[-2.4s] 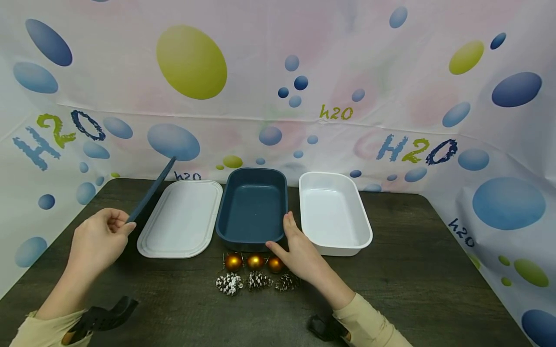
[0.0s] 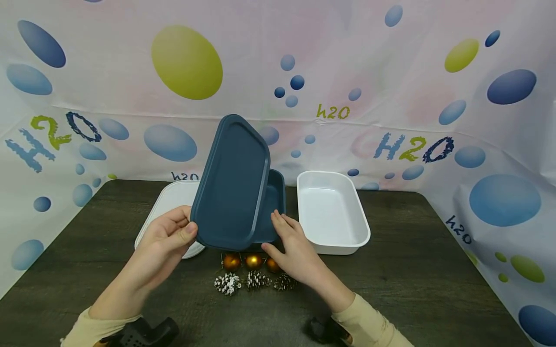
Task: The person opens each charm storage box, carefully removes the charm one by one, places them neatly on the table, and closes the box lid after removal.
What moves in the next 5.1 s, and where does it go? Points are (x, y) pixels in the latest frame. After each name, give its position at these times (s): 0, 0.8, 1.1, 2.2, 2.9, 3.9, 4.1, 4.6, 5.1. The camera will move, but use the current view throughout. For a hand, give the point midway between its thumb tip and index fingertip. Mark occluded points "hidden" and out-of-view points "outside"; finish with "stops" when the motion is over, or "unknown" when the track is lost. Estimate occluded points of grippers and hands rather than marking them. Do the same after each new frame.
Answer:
dark blue box lid: (231, 183) (235, 183) (237, 186) (247, 192) (249, 198) (251, 201) stops
left hand: (199, 225) (201, 219) (199, 221) (204, 204) (209, 207) (214, 213) (216, 215) stops
right hand: (266, 229) (269, 225) (274, 222) (286, 209) (285, 211) (283, 216) (283, 218) stops

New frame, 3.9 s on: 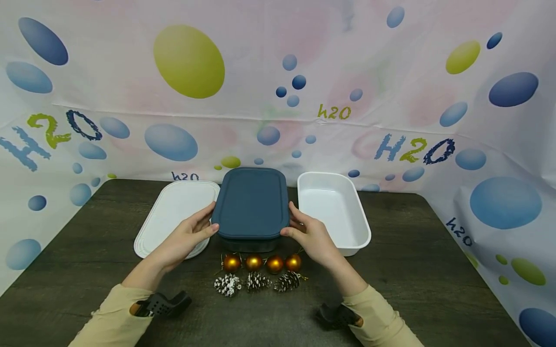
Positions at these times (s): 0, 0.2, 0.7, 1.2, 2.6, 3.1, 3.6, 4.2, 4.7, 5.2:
right hand: (284, 217) (283, 218) (282, 219) (281, 221) (279, 226) (279, 227) (279, 228) (280, 226) (297, 217) (323, 220)

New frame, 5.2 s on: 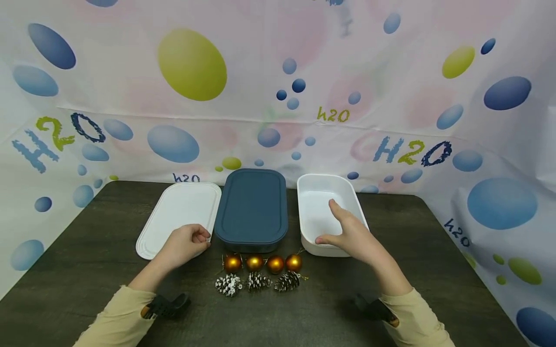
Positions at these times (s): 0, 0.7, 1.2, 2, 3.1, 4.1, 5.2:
white box lid: (180, 220) (180, 220) (180, 220) (178, 214) (191, 202) (187, 205) (186, 203)
left hand: (208, 243) (208, 248) (206, 248) (195, 241) (192, 230) (177, 211) (160, 198)
right hand: (323, 221) (356, 227) (353, 230) (350, 230) unknown

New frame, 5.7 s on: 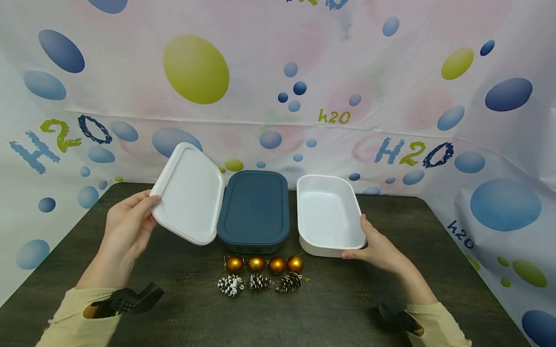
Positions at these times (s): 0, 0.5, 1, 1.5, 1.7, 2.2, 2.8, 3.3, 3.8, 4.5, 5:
white box lid: (189, 194) (189, 188) (214, 189) (257, 195) (272, 201) (288, 204) (299, 199) (312, 204) (320, 206) (324, 204) (330, 199)
left hand: (161, 194) (159, 189) (183, 188) (224, 196) (235, 201) (248, 208) (253, 207) (266, 211) (276, 210) (288, 206) (297, 203)

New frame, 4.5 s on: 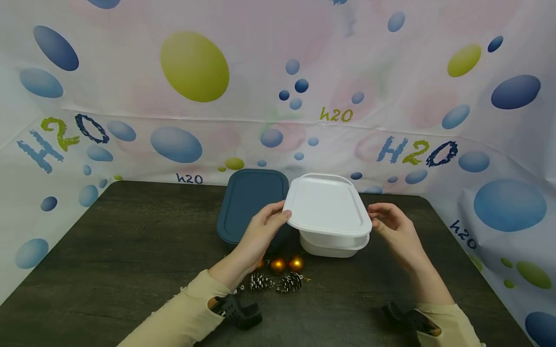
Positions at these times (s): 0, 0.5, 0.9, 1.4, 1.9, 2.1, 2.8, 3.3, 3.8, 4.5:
left hand: (289, 207) (298, 204) (300, 202) (300, 204) (306, 210) (306, 212) (307, 220) (306, 224) (306, 225) (309, 233)
right hand: (370, 213) (373, 210) (374, 209) (373, 210) (374, 217) (374, 220) (372, 221) (365, 222) (365, 225) unknown

